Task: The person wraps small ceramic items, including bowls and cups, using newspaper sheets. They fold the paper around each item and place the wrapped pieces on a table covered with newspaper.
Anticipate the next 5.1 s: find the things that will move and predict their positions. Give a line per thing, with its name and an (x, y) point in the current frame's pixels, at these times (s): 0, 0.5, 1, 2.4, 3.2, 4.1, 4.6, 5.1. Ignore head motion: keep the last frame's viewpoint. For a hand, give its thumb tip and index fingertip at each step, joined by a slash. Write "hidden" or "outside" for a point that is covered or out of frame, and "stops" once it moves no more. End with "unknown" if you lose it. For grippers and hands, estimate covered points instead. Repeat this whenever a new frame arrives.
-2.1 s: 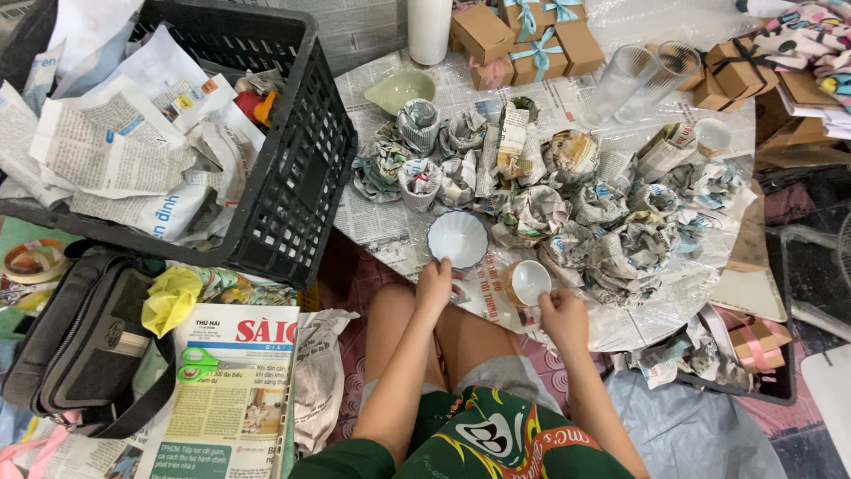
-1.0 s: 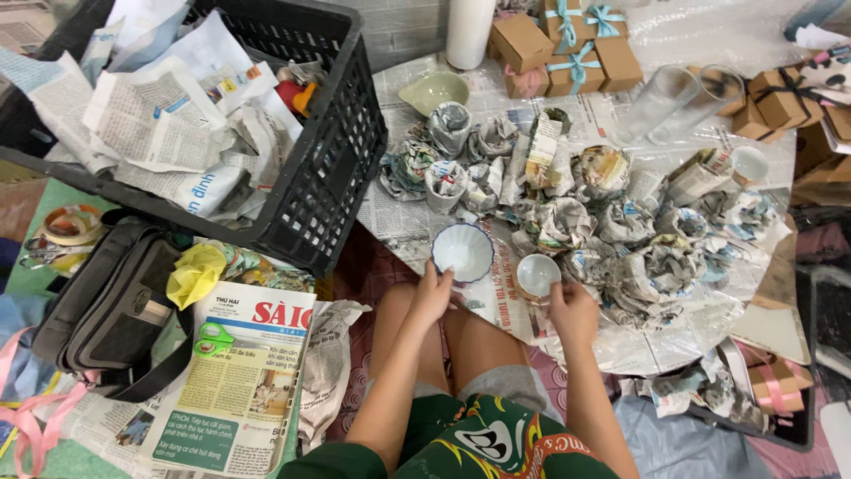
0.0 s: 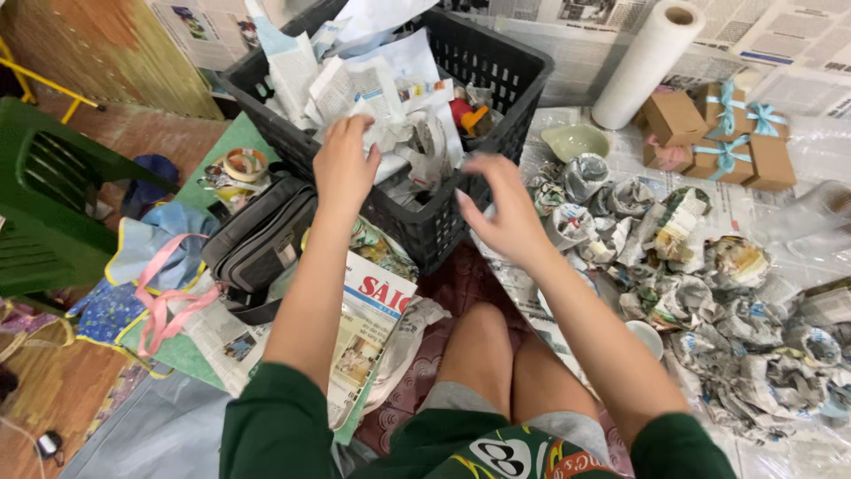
newspaper sheet with green photo page: hidden (408, 162) (401, 110) (422, 96) (507, 234) (647, 305) (634, 334) (592, 329)
pile of loose newspaper scraps: (362, 100) (355, 98) (326, 66) (348, 77) stops
left hand: (378, 153)/(369, 123) (371, 164)/(364, 137) (351, 103)/(354, 79) (393, 84)/(396, 100) (501, 264)/(484, 243) (587, 355)/(553, 298) (570, 330)/(577, 322) (517, 302)/(520, 298)
right hand: (462, 200)/(465, 172) (426, 185)/(435, 151) (426, 144)/(428, 109) (426, 104)/(441, 90) (533, 262)/(535, 258) (696, 348)/(685, 345) (674, 354)/(670, 360) (652, 366)/(646, 366)

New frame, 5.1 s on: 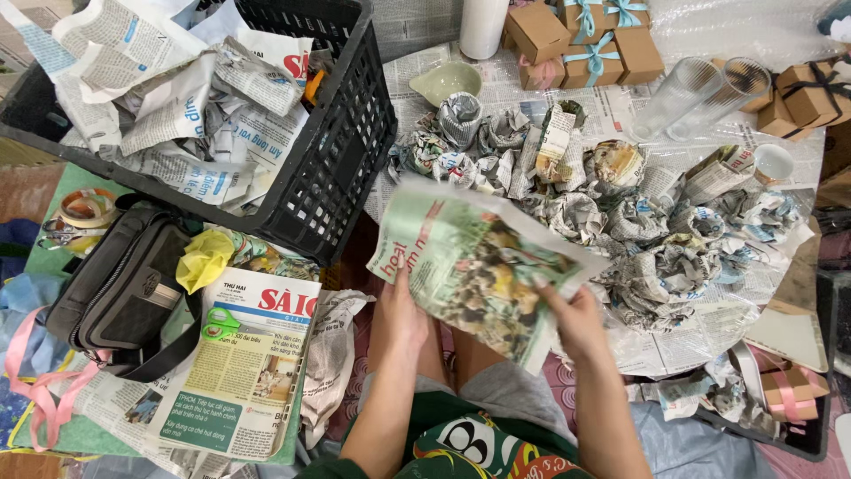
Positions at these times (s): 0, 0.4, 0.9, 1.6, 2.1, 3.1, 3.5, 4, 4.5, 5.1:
white scalloped bowl with blue rim: (466, 244) (471, 247) (434, 226) (443, 226) stops
small orange cup with white inside: (546, 269) (546, 269) (546, 269) (546, 269) (545, 276) (593, 305) (601, 290) (510, 303) (528, 287) (528, 287)
newspaper sheet with green photo page: (481, 269) (661, 238) (679, 266) (464, 274) (423, 260) (510, 323) (493, 293) (501, 266) (498, 279) (507, 275)
left hand: (404, 266)/(410, 260) (476, 283)/(442, 234) (445, 257)/(417, 221) (430, 271)/(439, 265) (434, 295)/(438, 278) (477, 297)/(483, 291) (480, 291)/(474, 285) (482, 280)/(471, 276) (469, 282)/(461, 274) (474, 278)/(465, 277)
right hand: (540, 286)/(538, 287) (689, 279)/(693, 266) (676, 290)/(681, 275) (552, 297)/(543, 301) (540, 306)/(551, 299) (571, 332)/(588, 330) (572, 318)/(593, 315) (505, 339)/(518, 332) (529, 320)/(541, 311) (525, 321)/(535, 314)

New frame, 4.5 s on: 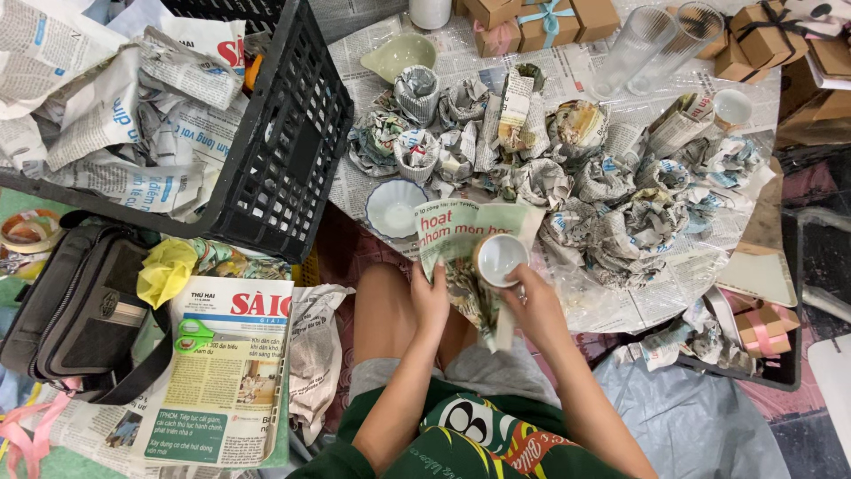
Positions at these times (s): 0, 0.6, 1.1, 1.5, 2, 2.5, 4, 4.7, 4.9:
newspaper sheet with green photo page: (468, 255) (476, 250) (473, 251) (479, 244) (477, 249) (473, 251) (495, 269) (501, 274) (504, 274)
left hand: (439, 262)/(431, 254) (443, 257)/(435, 257) (439, 250)/(434, 242) (437, 249)/(435, 239) (448, 266)/(436, 251) (442, 257)/(446, 256) (483, 277)/(484, 254) (488, 267)/(486, 257) (486, 265)/(482, 258)
right hand: (501, 293)/(512, 281) (497, 294)/(506, 286) (495, 288)/(505, 282) (497, 290)/(505, 276) (500, 291)/(505, 276) (495, 284)/(495, 273) (492, 286)/(513, 251) (531, 292)/(564, 272) (534, 291)/(569, 265)

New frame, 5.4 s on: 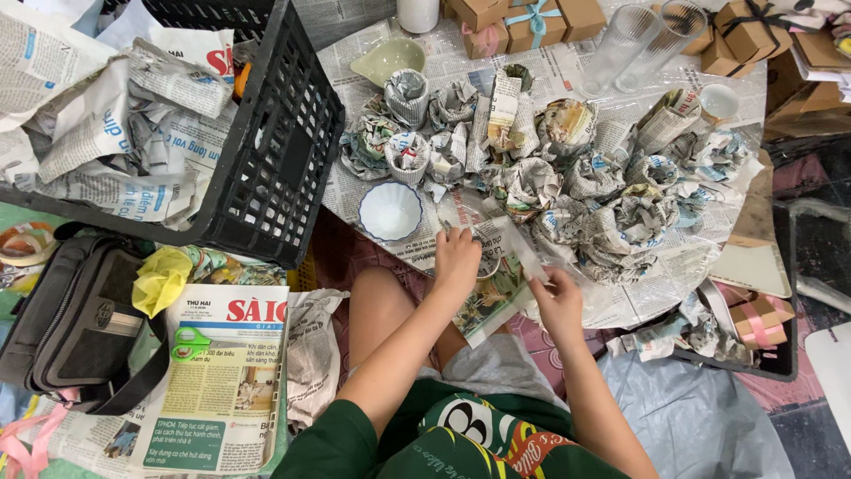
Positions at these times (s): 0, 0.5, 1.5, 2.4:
newspaper sheet with green photo page: (496, 277) (483, 274) (476, 270) (473, 274)
left hand: (468, 258)/(471, 253) (470, 260)/(475, 251) (475, 242)/(477, 242) (471, 253)/(476, 235)
right hand: (530, 279)/(534, 276) (491, 277)/(488, 265) (471, 294)/(478, 271) (472, 295)/(481, 274)

